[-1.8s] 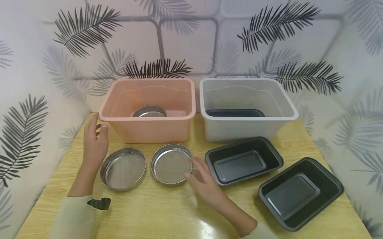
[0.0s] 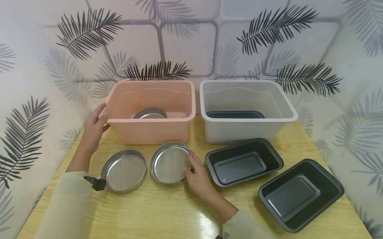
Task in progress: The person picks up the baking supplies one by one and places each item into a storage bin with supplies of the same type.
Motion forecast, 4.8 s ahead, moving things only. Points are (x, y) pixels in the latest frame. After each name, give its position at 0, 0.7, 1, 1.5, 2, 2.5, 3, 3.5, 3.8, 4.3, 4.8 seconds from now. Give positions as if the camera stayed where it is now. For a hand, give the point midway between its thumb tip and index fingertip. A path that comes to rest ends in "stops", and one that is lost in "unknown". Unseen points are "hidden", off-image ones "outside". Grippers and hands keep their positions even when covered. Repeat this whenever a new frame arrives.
round metal sieve: (171, 163) (168, 151) (164, 140) (159, 117) (158, 101) (152, 99) (147, 99) (141, 101) (140, 104) (146, 107) (148, 112)
right hand: (187, 156) (187, 146) (184, 135) (179, 113) (176, 98) (168, 93) (162, 92) (155, 94) (152, 98) (156, 103) (157, 108)

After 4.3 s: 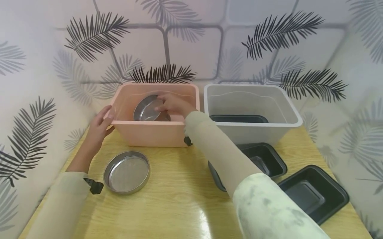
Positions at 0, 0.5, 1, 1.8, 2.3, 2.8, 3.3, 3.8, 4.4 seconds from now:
right hand: (160, 105) (160, 110) (160, 108) (154, 101) (148, 117) (146, 145) (147, 156) (146, 160) (149, 155)

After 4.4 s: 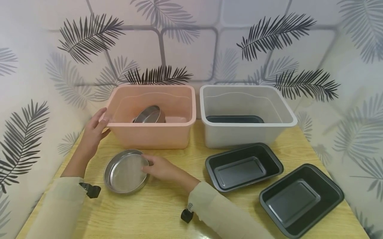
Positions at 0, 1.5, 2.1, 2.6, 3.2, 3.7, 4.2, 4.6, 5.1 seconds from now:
round metal sieve: (127, 171) (137, 154) (146, 131) (153, 112) (148, 104) (149, 99) (146, 102) (148, 108) (148, 112)
right hand: (146, 157) (159, 143) (170, 124) (173, 107) (168, 100) (166, 96) (162, 97) (162, 102) (162, 105)

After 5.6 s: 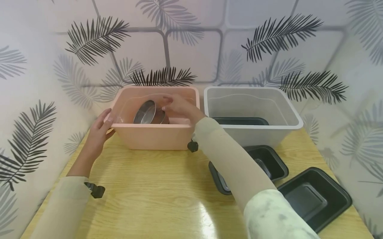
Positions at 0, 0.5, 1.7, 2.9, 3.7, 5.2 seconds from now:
dark rectangular loaf pan: (249, 169) (249, 169) (249, 169) (249, 169) (249, 169) (243, 153)
left hand: (119, 114) (119, 113) (134, 141) (213, 164) (217, 165) (201, 144)
right hand: (165, 104) (168, 101) (244, 100) (288, 116) stops

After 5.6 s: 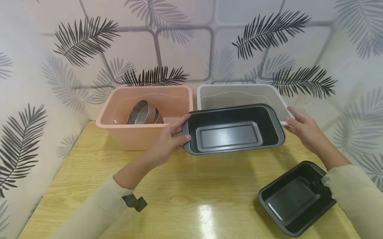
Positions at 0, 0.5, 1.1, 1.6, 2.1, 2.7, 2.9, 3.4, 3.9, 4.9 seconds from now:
dark rectangular loaf pan: (233, 129) (234, 111) (237, 101) (238, 102) (237, 106) (239, 110) (238, 111) (237, 114) (234, 118) (234, 118)
left hand: (191, 124) (195, 108) (205, 97) (210, 97) (214, 98) (220, 102) (220, 103) (221, 106) (221, 104) (232, 132)

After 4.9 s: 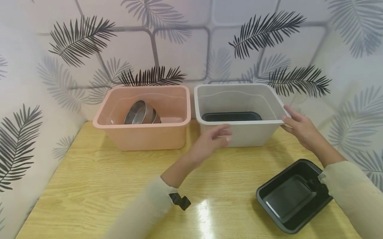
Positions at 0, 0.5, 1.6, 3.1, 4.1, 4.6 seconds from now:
dark rectangular loaf pan: (296, 196) (296, 196) (297, 195) (289, 188) (270, 181) (253, 167)
left hand: (229, 131) (241, 161) (263, 192) (253, 177) (232, 166) (219, 153)

